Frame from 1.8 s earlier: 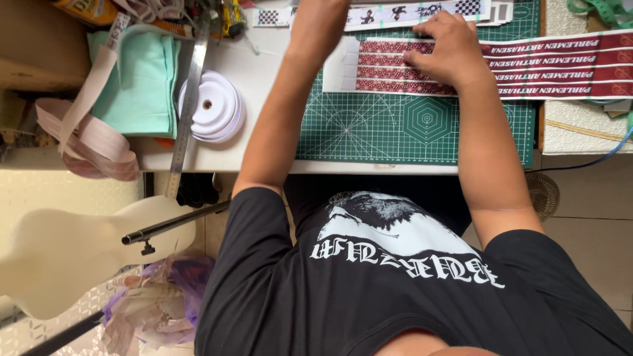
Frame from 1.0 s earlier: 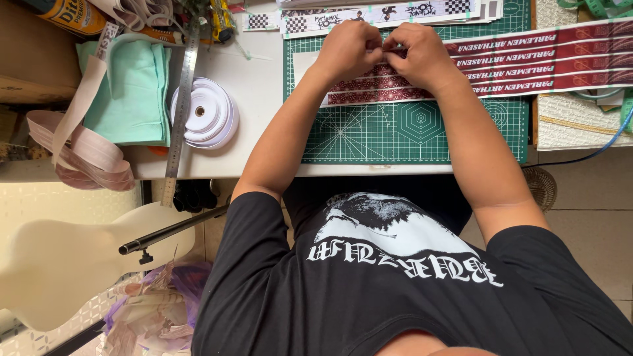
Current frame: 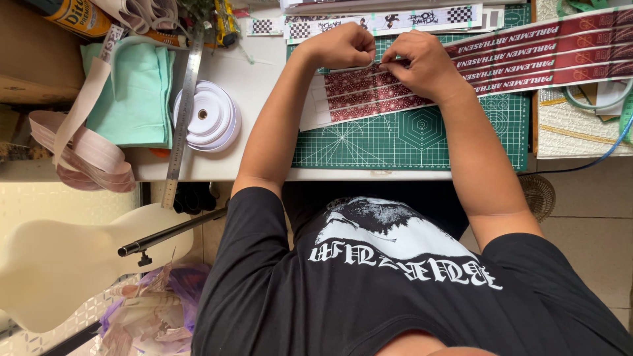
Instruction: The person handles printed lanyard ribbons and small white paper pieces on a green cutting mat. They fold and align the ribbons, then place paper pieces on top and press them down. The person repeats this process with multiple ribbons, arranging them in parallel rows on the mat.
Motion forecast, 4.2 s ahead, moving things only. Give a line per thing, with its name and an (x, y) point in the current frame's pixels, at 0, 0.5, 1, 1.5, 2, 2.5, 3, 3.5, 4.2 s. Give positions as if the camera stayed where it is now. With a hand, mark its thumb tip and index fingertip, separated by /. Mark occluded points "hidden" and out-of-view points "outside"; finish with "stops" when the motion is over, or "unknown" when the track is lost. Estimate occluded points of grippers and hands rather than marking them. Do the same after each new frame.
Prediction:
sheet of red printed lanyard ribbons: (469, 67) (469, 74) (473, 76) (464, 77) (471, 78) (465, 78) (461, 78) (465, 69) (438, 73)
thin translucent green tape strip: hidden hidden hidden hidden hidden (382, 84) (389, 113) (413, 107) (356, 47)
left hand: (366, 65)/(367, 63) (378, 45)/(381, 41) (365, 64)/(369, 57) (364, 64)/(371, 51) (381, 97)/(372, 52) (385, 117)/(371, 53) (384, 125)/(370, 54) (383, 111)/(369, 45) (362, 44)/(364, 34)
right hand: (385, 67)/(387, 62) (383, 57)/(388, 46) (379, 54)/(380, 52) (380, 52)/(381, 52) (382, 56)/(382, 53) (389, 84)/(386, 82) (403, 119)/(396, 117) (429, 98)/(425, 98) (371, 46)/(359, 46)

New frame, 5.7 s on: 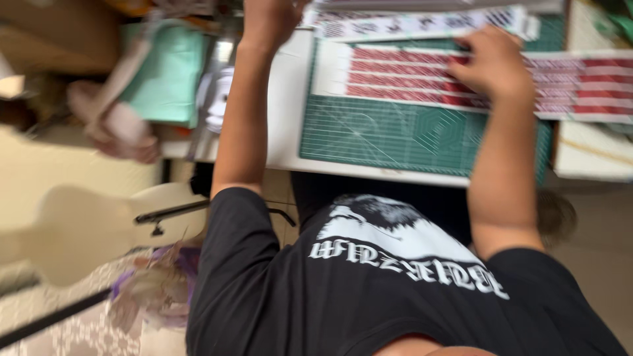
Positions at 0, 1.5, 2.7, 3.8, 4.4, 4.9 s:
sheet of red printed lanyard ribbons: (480, 81) (501, 83) (490, 84) (493, 83) (490, 83) (494, 80)
thin translucent green tape strip: hidden (422, 60) (421, 62) (433, 51) (421, 69) (418, 87)
left hand: (307, 1)/outside (417, 67)/(423, 49) (417, 66)/(420, 52) (432, 60)/(432, 38) (420, 61)/(425, 57) (416, 82)/(420, 79)
right hand: (450, 67)/(462, 45) (431, 61)/(439, 58) (435, 68)/(428, 62) (435, 47)/(445, 37) (424, 83)/(431, 56) (425, 83)/(422, 54)

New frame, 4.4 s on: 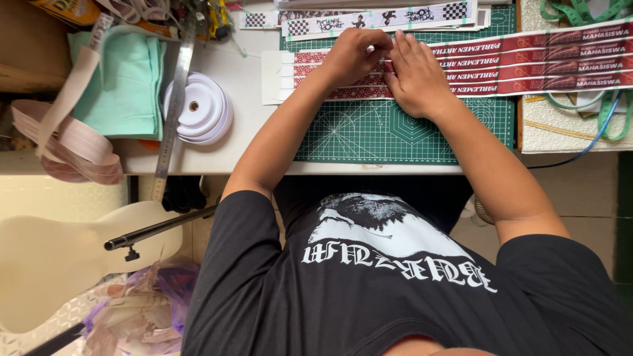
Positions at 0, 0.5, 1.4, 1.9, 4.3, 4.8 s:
thin translucent green tape strip: (384, 59) (382, 79) (378, 119) (377, 35) hidden hidden
left hand: (383, 51)/(387, 47) (380, 73)/(383, 70) (362, 140)/(371, 141) (365, 37)/(370, 32) unknown
right hand: (388, 74)/(393, 46) (389, 74)/(384, 44) (389, 75)/(383, 44) (392, 46)/(382, 30) (405, 26)/(402, 13) (409, 37)/(415, 21)

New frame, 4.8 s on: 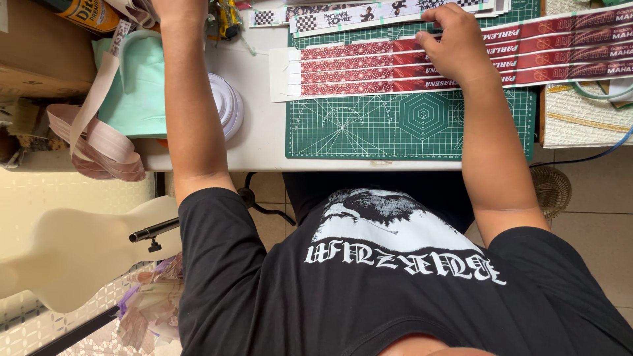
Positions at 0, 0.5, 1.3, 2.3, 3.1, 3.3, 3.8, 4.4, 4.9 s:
sheet of red printed lanyard ribbons: (455, 61) (461, 61) (443, 64) (434, 50) (430, 51) (428, 52) (424, 51) (439, 50) (439, 50)
thin translucent green tape strip: hidden hidden hidden (386, 27) (385, 76) (384, 85) (380, 100) (391, 52) (411, 36)
right hand: (418, 34)/(425, 17) (411, 63)/(422, 31) (421, 44)/(430, 30) (387, 64)/(391, 27) (389, 61)/(382, 32) (389, 62)/(382, 31) (387, 61)/(381, 31) (400, 45)/(389, 36) (416, 27)/(413, 22)

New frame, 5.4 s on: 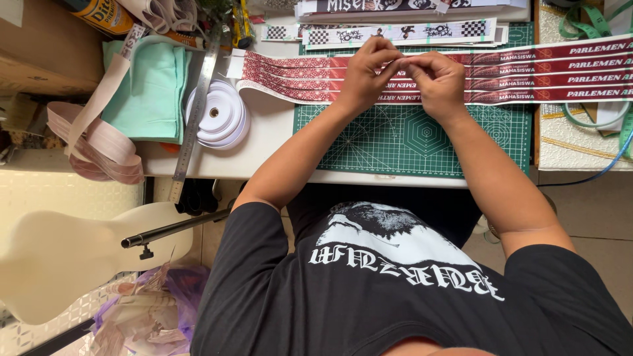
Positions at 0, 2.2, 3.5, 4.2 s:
sheet of red printed lanyard ribbons: (435, 79) (385, 69) (444, 78) (442, 80)
left hand: (403, 63)/(406, 57) outside (412, 51)/(406, 50) (409, 59)/(419, 56)
right hand: (409, 63)/(406, 61) (387, 79)/(392, 55) (421, 59)/(424, 56) (423, 63)/(424, 63)

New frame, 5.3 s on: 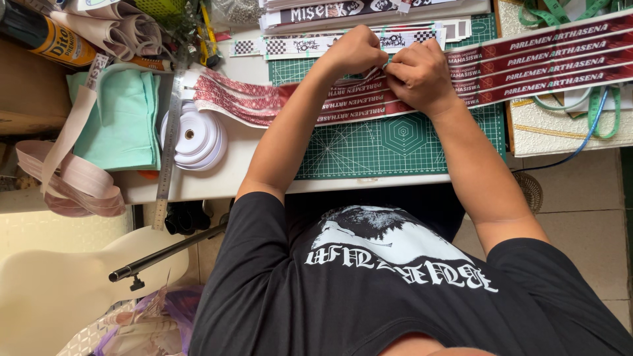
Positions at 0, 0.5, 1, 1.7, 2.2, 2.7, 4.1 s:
sheet of red printed lanyard ribbons: (408, 86) (408, 86) (407, 84) (406, 85) (407, 86) (406, 89) (393, 86)
thin translucent green tape strip: (388, 61) hidden hidden hidden hidden hidden (395, 111)
left hand: (381, 60)/(374, 63) (382, 62)/(372, 64) (380, 63)/(384, 63) (377, 73)/(376, 71) (375, 67)/(374, 59) (372, 49)/(380, 34) (379, 127)/(363, 66)
right hand: (388, 71)/(390, 72) (387, 72)/(392, 75) (388, 70)/(391, 75) (387, 73)/(394, 76) (379, 76)/(384, 67) (378, 79)/(377, 60) (412, 114)/(416, 112)

